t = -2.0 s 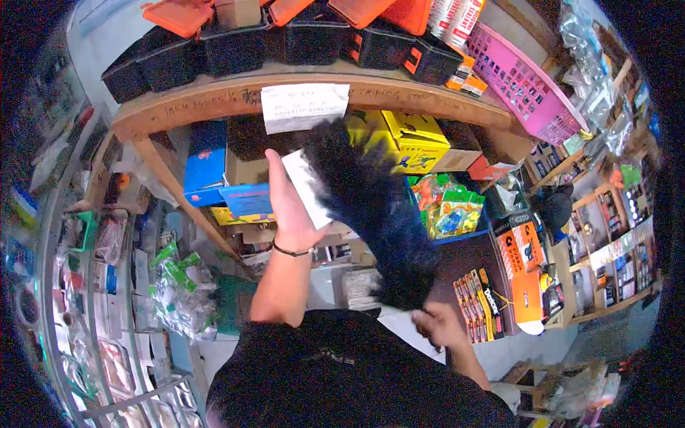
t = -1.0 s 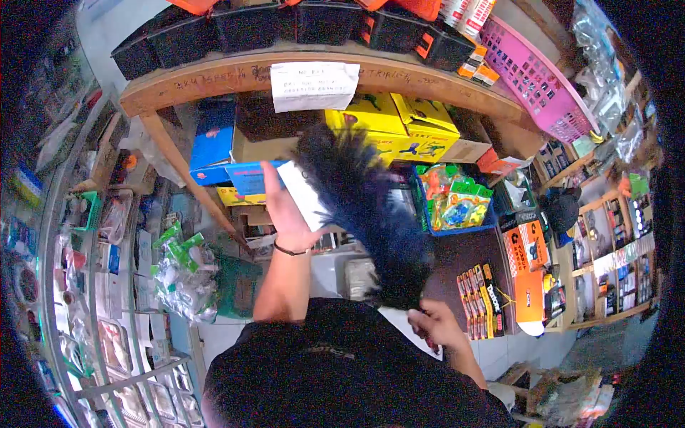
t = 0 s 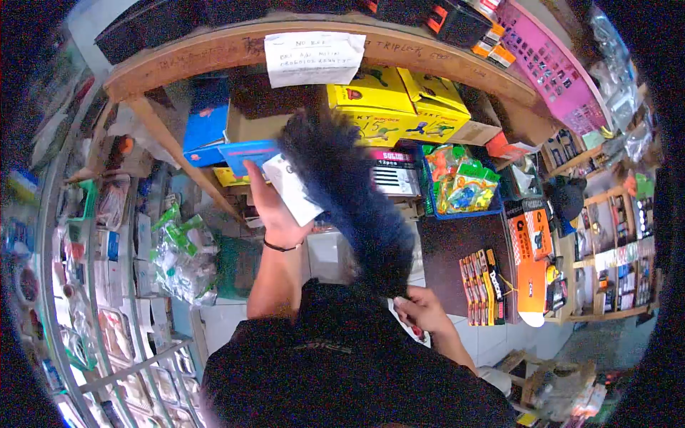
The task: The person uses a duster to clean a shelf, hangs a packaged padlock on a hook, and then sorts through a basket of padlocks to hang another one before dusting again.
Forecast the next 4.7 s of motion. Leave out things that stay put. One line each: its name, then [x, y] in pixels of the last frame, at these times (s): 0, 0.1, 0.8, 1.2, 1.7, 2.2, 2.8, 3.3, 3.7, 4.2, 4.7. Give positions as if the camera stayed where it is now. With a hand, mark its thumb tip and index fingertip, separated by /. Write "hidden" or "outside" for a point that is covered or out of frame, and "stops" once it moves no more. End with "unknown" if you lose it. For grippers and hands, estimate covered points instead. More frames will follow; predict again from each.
black feather duster with pink handle: [359, 209] [324, 242] [417, 205] [425, 243] [432, 243] [432, 238] [436, 266] [455, 210] [438, 239] [445, 236] [439, 228]
large brass padlock on a card: [291, 189] [310, 174] [387, 189] [425, 174] [452, 170] [433, 174] [450, 183] [435, 186] [455, 172] [452, 172] [465, 169]
left hand: [257, 159]/[307, 130] [255, 161]/[306, 134] [359, 157]/[394, 134] [401, 153]/[421, 134] [425, 151]/[458, 129] [400, 163]/[427, 128] [423, 159]/[457, 133] [412, 151]/[453, 121] [430, 154]/[458, 130] [431, 153]/[452, 128] [435, 152]/[469, 129]
right hand: [394, 303]/[402, 314] [393, 308]/[401, 318] [451, 284]/[451, 289] [465, 286]/[461, 286] [472, 284]/[475, 288] [473, 283]/[477, 287] [478, 288]/[480, 286] [480, 275]/[477, 276] [480, 277]/[479, 279] [482, 273]/[486, 278] [476, 275]/[477, 279]

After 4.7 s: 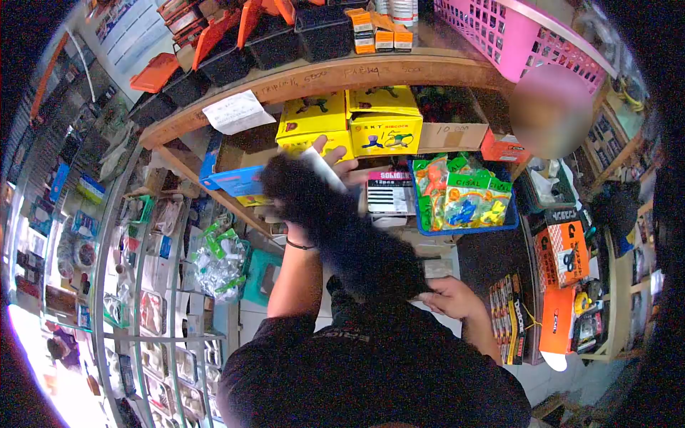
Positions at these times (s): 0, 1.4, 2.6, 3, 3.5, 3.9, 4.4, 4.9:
black feather duster with pink handle: [345, 233] [357, 215] [363, 167] [332, 117] [318, 128] stops
large brass padlock on a card: [321, 171] [293, 208] [319, 265] [327, 288] [302, 276] [281, 213] hidden hidden
left hand: [270, 163]/[316, 133] [259, 171]/[305, 142] [305, 241]/[327, 234] [320, 263]/[336, 260] [279, 241]/[310, 244] [295, 86]/[324, 81] unknown
right hand: [421, 294]/[426, 300] [414, 299]/[421, 307] [394, 213]/[396, 215] [327, 126]/[327, 109] [312, 174]/[311, 149] [348, 184]/[302, 68] unknown

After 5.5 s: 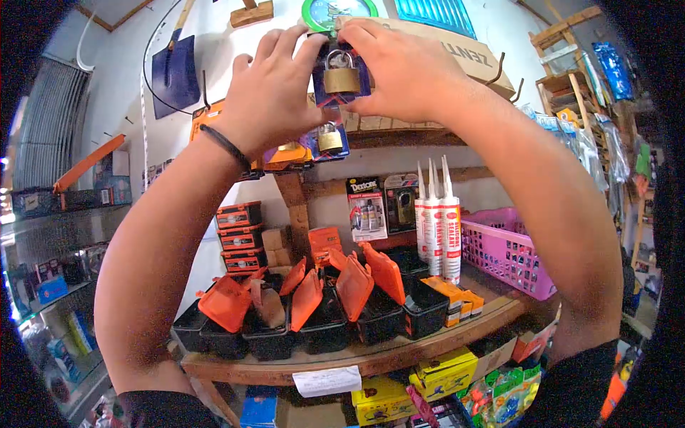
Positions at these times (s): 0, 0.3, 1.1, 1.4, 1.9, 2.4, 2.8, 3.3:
large brass padlock on a card: [340, 72] [344, 68] [353, 79] [353, 96] [361, 104] [351, 114] [331, 127] [359, 112]
left hand: [328, 106]/[323, 37] [328, 94]/[331, 33] [326, 120]/[328, 64] [326, 142]/[331, 84] [308, 146]/[315, 95] [296, 132]/[311, 96] [290, 150]/[305, 119] [322, 175]/[329, 137]
right hand: [358, 95]/[356, 39] [361, 95]/[353, 32] [366, 117]/[358, 66] [367, 137]/[361, 83] [376, 140]/[365, 82] [366, 150]/[342, 97] [342, 148]/[328, 115] [356, 202]/[342, 154]

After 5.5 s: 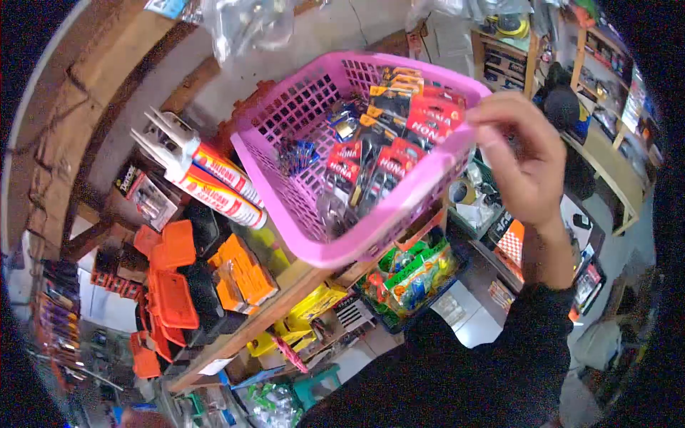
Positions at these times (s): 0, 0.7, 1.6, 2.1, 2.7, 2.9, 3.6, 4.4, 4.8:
bunch of brass padlocks on blue cards: [345, 121] [345, 121] [351, 128] [353, 120] [354, 123] [347, 135] [341, 139] [338, 145] [316, 143]
small padlock on a white-backed card: hidden hidden hidden hidden hidden hidden hidden [358, 144] [343, 137]
large brass padlock on a card: hidden hidden hidden hidden hidden [358, 160] [377, 157] stops
left hand: outside [320, 119]/[310, 123] [337, 108]/[333, 110] [358, 129]/[348, 93] [353, 124]/[342, 93] [351, 114]/[340, 107] [354, 110]/[346, 108] [366, 117]/[354, 118] [326, 104]/[322, 103]
right hand: [484, 132]/[478, 119] [359, 125]/[360, 113] [379, 167]/[377, 148] [367, 160]/[368, 143] [367, 163]/[360, 154] [361, 146]/[350, 139] [406, 143]/[398, 137] [407, 146]/[398, 138] [404, 143]/[391, 137]

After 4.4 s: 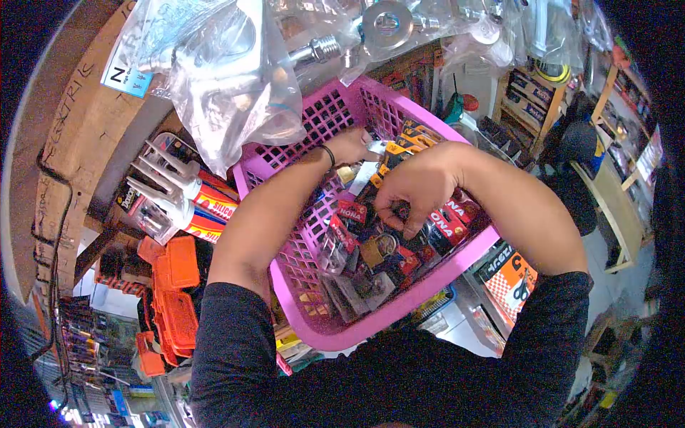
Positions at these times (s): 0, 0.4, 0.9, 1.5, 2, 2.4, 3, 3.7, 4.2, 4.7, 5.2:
black feather duster with pink handle: [283, 364] [283, 364] [283, 364] [283, 364] [283, 364] [283, 364] [283, 364] [283, 364] [283, 364] [283, 364] [273, 388]
bunch of brass padlocks on blue cards: [345, 171] [322, 170] [302, 213] [322, 245] [320, 231] [305, 228] [289, 266] [259, 315] [315, 409] [312, 419] outside
small padlock on a white-backed card: [366, 171] [351, 162] [344, 173] [371, 206] [385, 199] hidden hidden [333, 182] [333, 182] hidden hidden
large brass padlock on a card: [382, 246] [380, 244] [399, 263] [382, 284] [382, 284] [390, 266] [371, 283] [371, 254] [368, 277] hidden hidden
left hand: [377, 157]/[365, 153] [336, 140]/[333, 133] [292, 178]/[281, 173] [321, 209]/[318, 206] [293, 204]/[300, 206] [269, 213]/[277, 212] [250, 251]/[259, 247] [223, 296]/[226, 285] [301, 385]/[322, 382] [292, 408]/[320, 405] [282, 426]/[295, 420]
right hand: [412, 240]/[405, 227] [409, 239]/[398, 226] [409, 235]/[397, 228] [371, 249]/[388, 234] [386, 239]/[403, 235] [408, 239]/[401, 242] [346, 248]/[340, 240] [382, 230]/[378, 194] [377, 253]/[387, 241] [311, 375]/[313, 369] [301, 405]/[300, 404]

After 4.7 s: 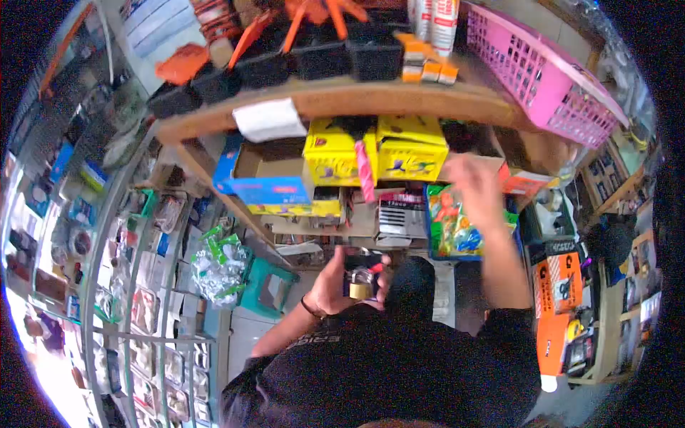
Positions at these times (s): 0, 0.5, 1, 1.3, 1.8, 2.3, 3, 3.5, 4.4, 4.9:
black feather duster with pink handle: [360, 150] [334, 191] [302, 311] [305, 299] [291, 292] [294, 273] [302, 280] [303, 290] [279, 287] [275, 279]
bunch of brass padlocks on blue cards: [362, 278] [284, 307] hidden hidden hidden [223, 279] [213, 277] [206, 275] [203, 288] [201, 285]
left hand: [335, 244]/[387, 260] [257, 292]/[292, 290] [231, 291]/[253, 266] [220, 289]/[241, 265] [203, 288]/[220, 264] [211, 278]/[220, 256] [212, 276]/[233, 252] [211, 282]/[232, 258] [199, 289]/[211, 268] [194, 284]/[208, 261]
right hand: [456, 165]/[452, 169] [348, 251]/[340, 253] [369, 360]/[387, 362] [366, 356]/[388, 360] [359, 347]/[378, 348] [357, 337]/[372, 334] [370, 332]/[386, 331] [364, 344]/[382, 339] [348, 344]/[361, 340] [340, 333]/[356, 331]

